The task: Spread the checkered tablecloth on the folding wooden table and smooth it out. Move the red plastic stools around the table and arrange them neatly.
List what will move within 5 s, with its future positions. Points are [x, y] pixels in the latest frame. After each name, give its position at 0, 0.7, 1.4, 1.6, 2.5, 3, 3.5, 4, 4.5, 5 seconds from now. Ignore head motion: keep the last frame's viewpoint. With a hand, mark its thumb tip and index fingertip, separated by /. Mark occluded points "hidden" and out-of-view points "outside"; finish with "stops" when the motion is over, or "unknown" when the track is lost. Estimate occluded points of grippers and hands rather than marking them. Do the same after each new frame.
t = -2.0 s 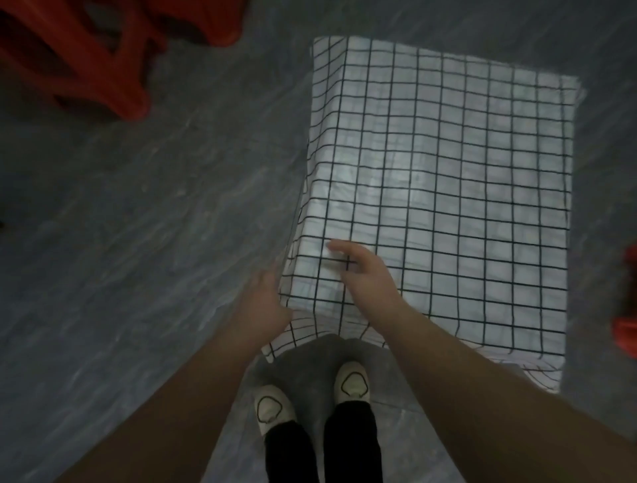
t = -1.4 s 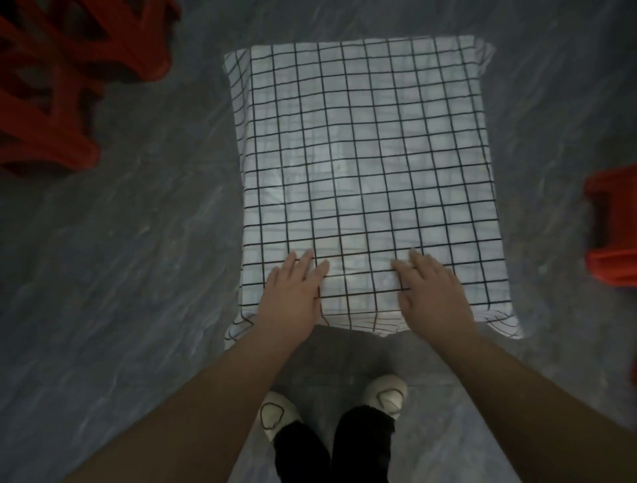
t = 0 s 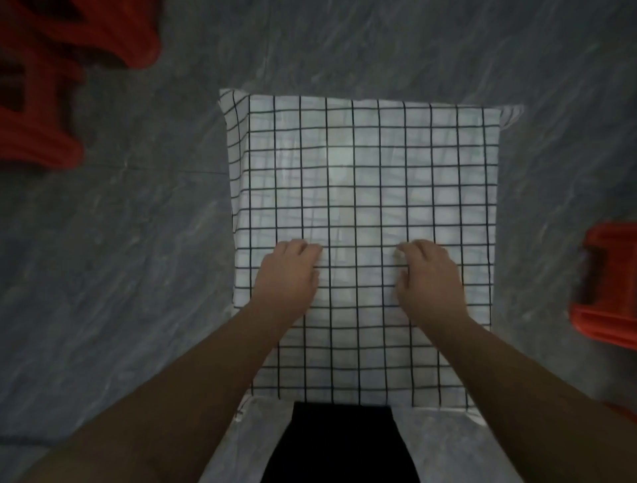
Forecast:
left hand: [314, 267]/[318, 248] [283, 214]/[290, 194] [298, 165]/[309, 132] [270, 166]/[274, 135] [270, 173]/[270, 119] unknown
right hand: [406, 273]/[403, 250] [437, 216]/[435, 193] [440, 171]/[438, 139] [455, 172]/[455, 142] [482, 168]/[495, 102] unknown

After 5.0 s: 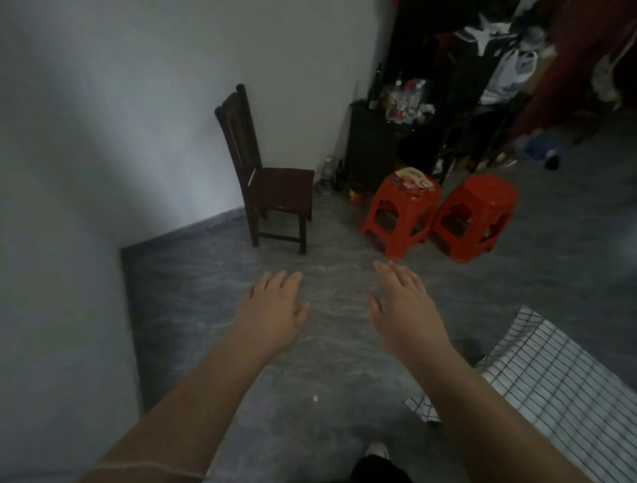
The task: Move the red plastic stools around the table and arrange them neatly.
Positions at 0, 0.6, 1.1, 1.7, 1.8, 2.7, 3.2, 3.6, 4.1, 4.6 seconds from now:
red plastic stool with floral seat: [405, 207] [405, 207] [405, 207] [405, 207] [405, 207] [406, 210] [411, 203] [441, 185] [467, 220] [452, 284]
left hand: [306, 299]/[296, 267] [375, 180]/[368, 165] [387, 141]/[383, 131] [405, 117]/[405, 112] [410, 120]/[409, 115] [398, 175]/[394, 174] [404, 166]/[398, 166] [437, 135]/[432, 135] [484, 159]/[482, 159] [492, 229]/[496, 230]
right hand: [370, 293]/[379, 259] [421, 181]/[428, 166] [416, 143]/[424, 133] [429, 121]/[438, 117] [434, 123]/[442, 120] [426, 186]/[433, 193] [429, 177]/[436, 183] [455, 151]/[471, 157] [481, 178]/[491, 198] [464, 256]/[466, 278]

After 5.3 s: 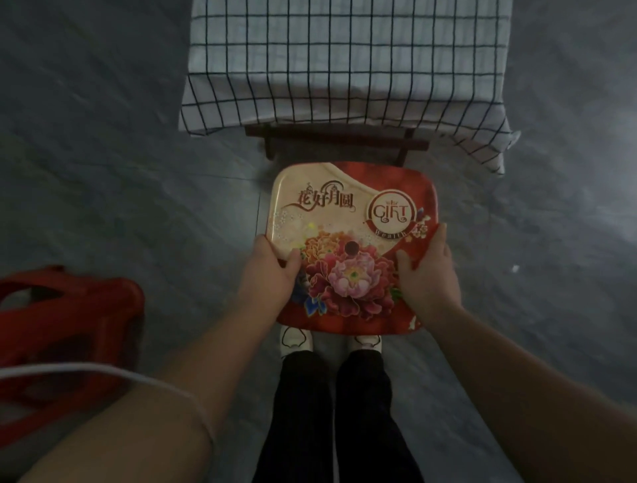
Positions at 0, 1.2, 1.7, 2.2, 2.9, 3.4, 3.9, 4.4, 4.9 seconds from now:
red plastic stool with floral seat: [352, 248] [330, 230] stops
plain red plastic stool: [60, 344] [60, 344] [60, 344] [60, 344] [60, 344] [60, 344] [75, 318] outside outside

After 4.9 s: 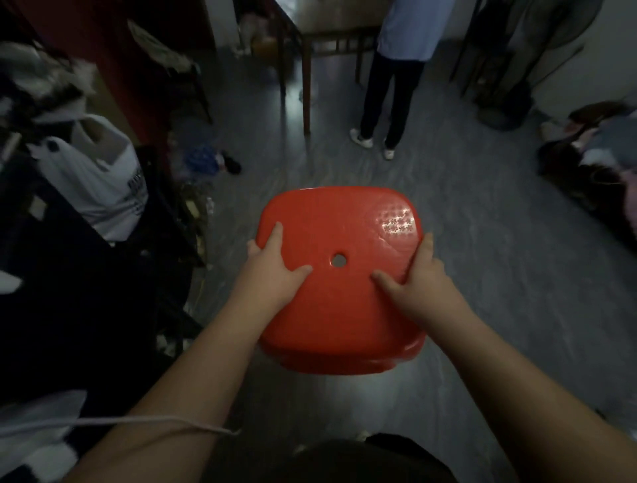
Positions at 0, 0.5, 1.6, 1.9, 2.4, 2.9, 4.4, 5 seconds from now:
plain red plastic stool: [340, 269] [403, 260] [588, 265] [636, 282] outside outside [484, 365] [489, 368]
left hand: [310, 264]/[275, 219] [398, 237]/[369, 191] [626, 196]/[620, 168] outside outside outside [566, 318]/[596, 330] outside
right hand: [373, 271]/[432, 231] [458, 256]/[516, 234] outside outside outside outside [542, 326]/[536, 352] [621, 297]/[621, 318]

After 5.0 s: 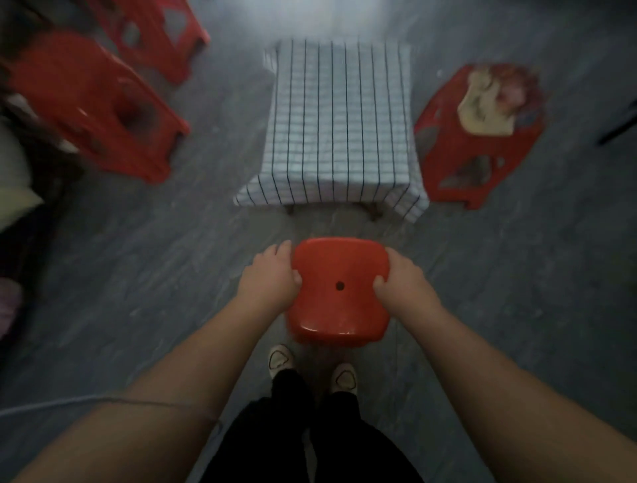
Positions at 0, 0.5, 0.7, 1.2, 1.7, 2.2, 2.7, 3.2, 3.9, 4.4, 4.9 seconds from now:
plain red plastic stool: [95, 105] [95, 105] [95, 105] [95, 105] [95, 105] [95, 105] [95, 105] [95, 105] [101, 99] [104, 100] [62, 0]
left hand: [294, 270]/[285, 240] [198, 332]/[172, 264] [43, 388]/[18, 296] outside outside outside outside outside [21, 51]/[13, 33] [34, 55]/[21, 33] outside
right hand: [377, 278]/[382, 256] [355, 320]/[345, 233] [219, 341]/[209, 239] outside outside outside outside outside [55, 60]/[85, 49] [65, 56]/[97, 47] outside

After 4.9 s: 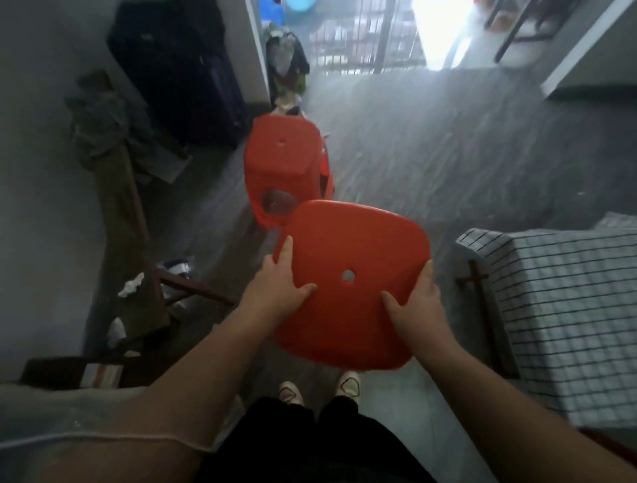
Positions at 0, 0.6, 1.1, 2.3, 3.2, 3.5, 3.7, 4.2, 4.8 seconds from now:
plain red plastic stool: [348, 281] [413, 258] [461, 245] [429, 339] [396, 336] stops
left hand: [317, 283]/[287, 233] [406, 243]/[379, 170] [465, 176]/[478, 115] [442, 313]/[464, 289] [448, 291]/[457, 282] [463, 250]/[488, 225] [439, 214]/[458, 181] [327, 112]/[329, 85] [233, 59]/[232, 45]
right hand: [384, 291]/[433, 258] [492, 276]/[583, 239] [529, 228]/outside [456, 358]/[495, 388] [469, 358]/[490, 366] [500, 310]/[534, 308] [488, 257]/[528, 246] [378, 108]/[402, 92] [274, 47]/[291, 31]

